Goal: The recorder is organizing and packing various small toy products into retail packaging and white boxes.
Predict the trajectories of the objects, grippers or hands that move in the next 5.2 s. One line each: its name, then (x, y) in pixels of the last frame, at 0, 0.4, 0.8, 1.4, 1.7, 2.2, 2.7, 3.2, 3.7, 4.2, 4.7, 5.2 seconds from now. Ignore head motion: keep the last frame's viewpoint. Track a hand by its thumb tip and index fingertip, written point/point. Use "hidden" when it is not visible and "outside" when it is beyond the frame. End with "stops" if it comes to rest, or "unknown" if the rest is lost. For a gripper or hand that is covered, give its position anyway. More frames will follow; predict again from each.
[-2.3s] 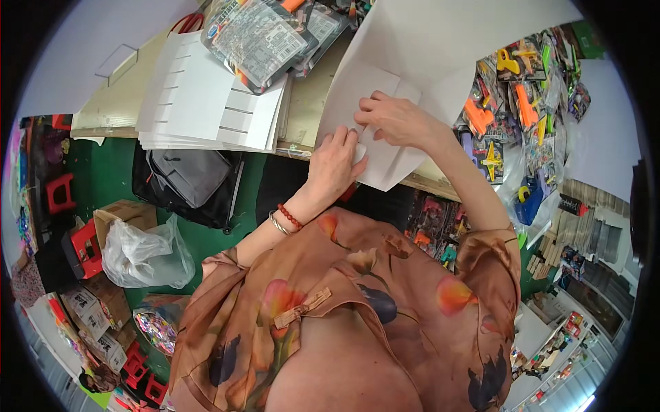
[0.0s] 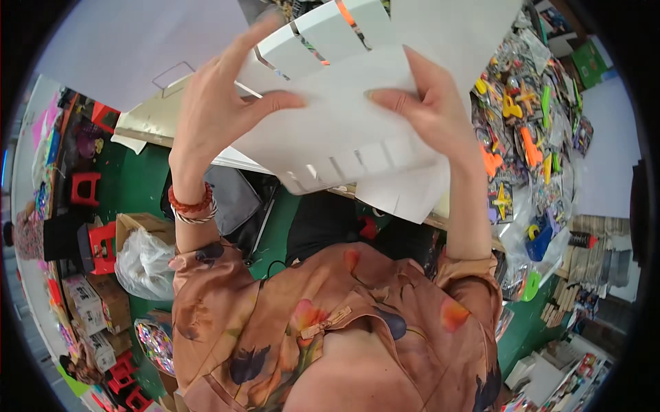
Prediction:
white slotted cardboard insert: (335, 103) (362, 111) (441, 163) (434, 144) (415, 158) (404, 155) (406, 155) (409, 165) (409, 170) stops
toy blister pack with grey printed back: (326, 117) (326, 117) (326, 117) (326, 117) (326, 117) (326, 117) (326, 117) (326, 117) (326, 117) (325, 115) (280, 130) (232, 106)
orange gun and green plane pack: hidden hidden (318, 56) (318, 56) (318, 56) (318, 56) (318, 56) (318, 56) (318, 56) (306, 58) (312, 68) (284, 111)
left hand: (288, 85)/(263, 28) (302, 92)/(296, 81) (390, 127)/(385, 114) (393, 152)/(387, 126) (384, 156)/(380, 131) (374, 159)/(373, 133) (377, 165)/(392, 135) (379, 165)/(388, 136) (392, 168)/(399, 148) (328, 119)/(290, 98) (250, 124)/(255, 115) (241, 129)/(241, 116)
right hand: (376, 87)/(372, 47) (441, 131)/(480, 107) (521, 165)/(517, 146) (463, 139)/(487, 126) (434, 135)/(455, 123) (427, 121)/(436, 115) (421, 138)/(438, 128) (428, 151)/(438, 131) (421, 155)/(422, 133) (329, 82)/(340, 50) (331, 46)/(350, 43) (315, 96)/(329, 88)

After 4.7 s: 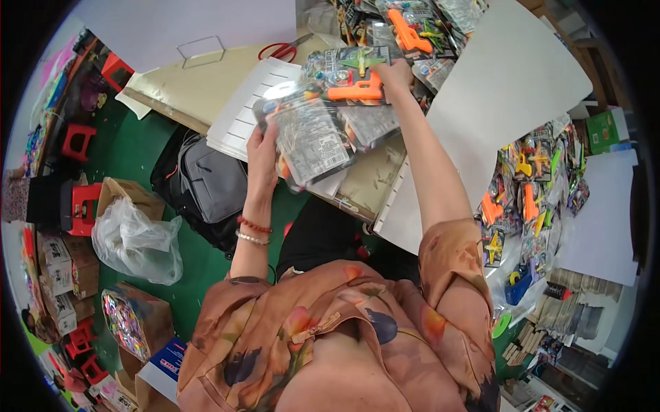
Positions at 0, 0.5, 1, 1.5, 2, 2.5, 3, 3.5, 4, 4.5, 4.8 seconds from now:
toy blister pack with grey printed back: (307, 136) (270, 99) (342, 119) (315, 111) (465, 142) hidden hidden hidden hidden hidden hidden
orange gun and green plane pack: (348, 78) (320, 120) (339, 133) (315, 129) (468, 163) (460, 159) (453, 154) (450, 149) (453, 150) stops
left hand: (279, 122)/(284, 114) (275, 128)/(275, 112) (310, 140)/(330, 110) (291, 149)/(268, 120) (423, 177)/(404, 140) (451, 173)/(441, 151) (448, 171)/(437, 148) (446, 167)/(439, 152) (447, 174)/(437, 148) (445, 173)/(442, 152) (447, 174)/(445, 154)
right hand: (374, 63)/(392, 65) (357, 114)/(372, 109) (363, 140)/(371, 97) (357, 139)/(371, 117) (524, 181)/(528, 170) (509, 177)/(502, 160) (496, 168)/(493, 153) (492, 158)/(490, 148) (495, 158)/(492, 147) (500, 161)/(497, 149) (500, 162)/(495, 150)

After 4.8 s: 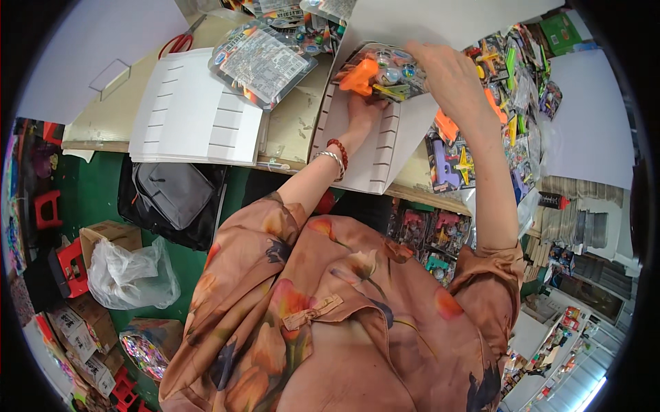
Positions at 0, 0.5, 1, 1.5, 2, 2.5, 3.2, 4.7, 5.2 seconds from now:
orange gun and green plane pack: (379, 74) (374, 79) (351, 73) (367, 55) stops
toy blister pack with grey printed back: (261, 64) (261, 64) (261, 64) (257, 64) (212, 59) (348, 67) (187, 70) hidden hidden
green gun toy pack: hidden hidden hidden hidden (454, 64) (476, 204) (211, 84) (378, 88) (380, 90)
left hand: (385, 101)/(376, 80) (344, 83)/(347, 77) (334, 130)/(331, 108) (229, 62)/(184, 63) (157, 67)/(163, 60) (304, 34)/(304, 18) (170, 111)/(144, 90) (372, 102)/(357, 87) (352, 104)/(346, 94)
right hand: (427, 63)/(416, 51) (420, 73)/(407, 57) (377, 61)/(373, 51) (444, 109)/(456, 93) (484, 103)/(483, 89) (538, 200)/(538, 191) (257, 69)/(267, 60) (437, 90)/(425, 73) (428, 85)/(422, 72)

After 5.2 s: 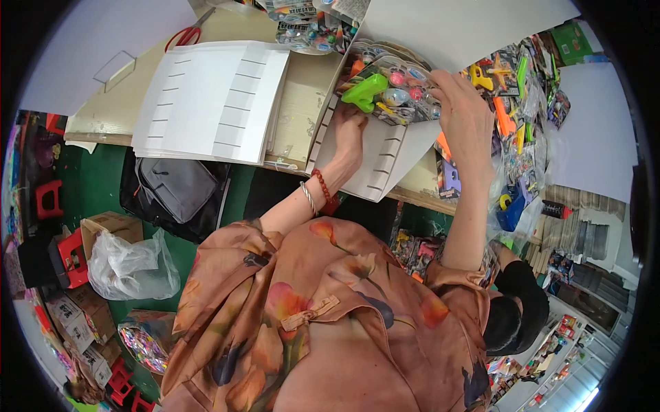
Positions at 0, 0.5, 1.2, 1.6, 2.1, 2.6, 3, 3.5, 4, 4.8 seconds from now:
green gun toy pack: (390, 93) (383, 91) (372, 90) (363, 82) stops
orange gun and red plane pack: (463, 133) (463, 133) (463, 133) (463, 133) (448, 128) (462, 155) (440, 150) (465, 220) (378, 185) (203, 94)
yellow gun toy pack: (488, 72) (488, 72) (488, 72) (488, 72) (485, 71) (542, 145) (513, 156) (473, 156) (432, 121) (160, 76)
left hand: (362, 106)/(355, 95) (348, 97)/(356, 96) (360, 151)/(348, 128) (346, 143)/(331, 120) (440, 142)/(432, 141) (454, 150)/(442, 140) (430, 153)/(421, 140) (437, 161)/(453, 167) (375, 155)/(353, 84) (185, 101)/(176, 89)
right hand: (441, 93)/(436, 80) (432, 86)/(427, 73) (399, 86)/(391, 73) (432, 89)/(443, 71) (499, 89)/(501, 95) (556, 179)/(557, 175) (516, 188)/(517, 179) (519, 217)/(518, 210) (502, 126)/(494, 92) (284, 93)/(290, 84)

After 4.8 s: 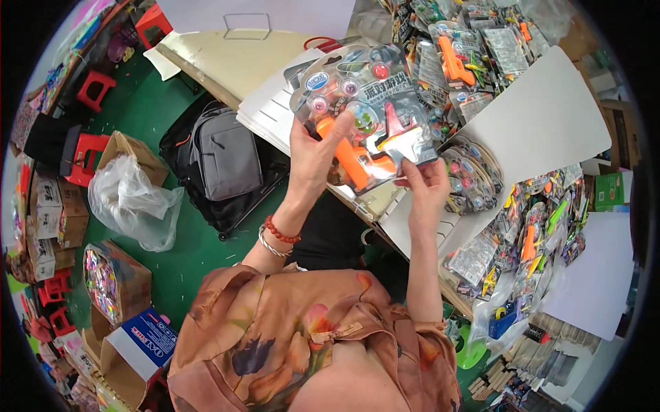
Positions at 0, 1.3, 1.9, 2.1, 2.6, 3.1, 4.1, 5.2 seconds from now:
orange gun and red plane pack: (363, 122) (324, 110) (345, 118) (440, 168) (456, 194) stops
yellow gun toy pack: (315, 70) (311, 86) hidden hidden hidden hidden hidden hidden
left hand: (348, 116)/(335, 96) (268, 91)/(231, 75) (311, 137)/(287, 112) (400, 197)/(380, 147) (441, 211)/(439, 186) (441, 215)/(440, 195) (415, 185)/(423, 180) (418, 213)/(416, 201)
right hand: (410, 160)/(416, 155) (380, 120)/(380, 107) (408, 142)/(419, 129) (503, 197)/(512, 184) (500, 223)/(503, 204) (496, 219)/(494, 196) (491, 222)/(493, 202) (484, 211)/(483, 195)

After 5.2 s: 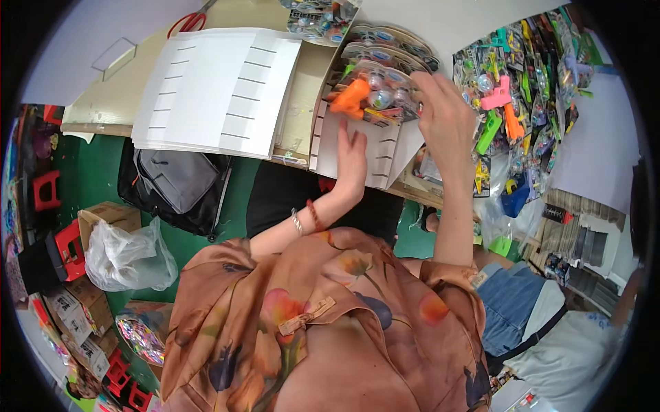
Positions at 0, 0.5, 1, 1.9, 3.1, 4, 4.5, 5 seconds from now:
toy blister pack with grey printed back: hidden (468, 137) (463, 125) (470, 153) (446, 160) hidden hidden hidden
purple gun toy pack: hidden hidden hidden (508, 129) (441, 185) (393, 121) (383, 115) (373, 117)
left hand: (358, 132)/(352, 119) (327, 143)/(337, 138) (446, 146)/(435, 138) (461, 162)/(452, 111) (426, 181)/(420, 143) (382, 137)/(358, 113) (361, 136)/(347, 117) (331, 129)/(328, 116)
right hand: (428, 100)/(414, 82) (410, 117)/(415, 93) (468, 114)/(503, 105) (504, 183)/(519, 170) (446, 215)/(464, 203) (462, 143)/(457, 118) (445, 138)/(434, 105) (433, 141)/(420, 113)

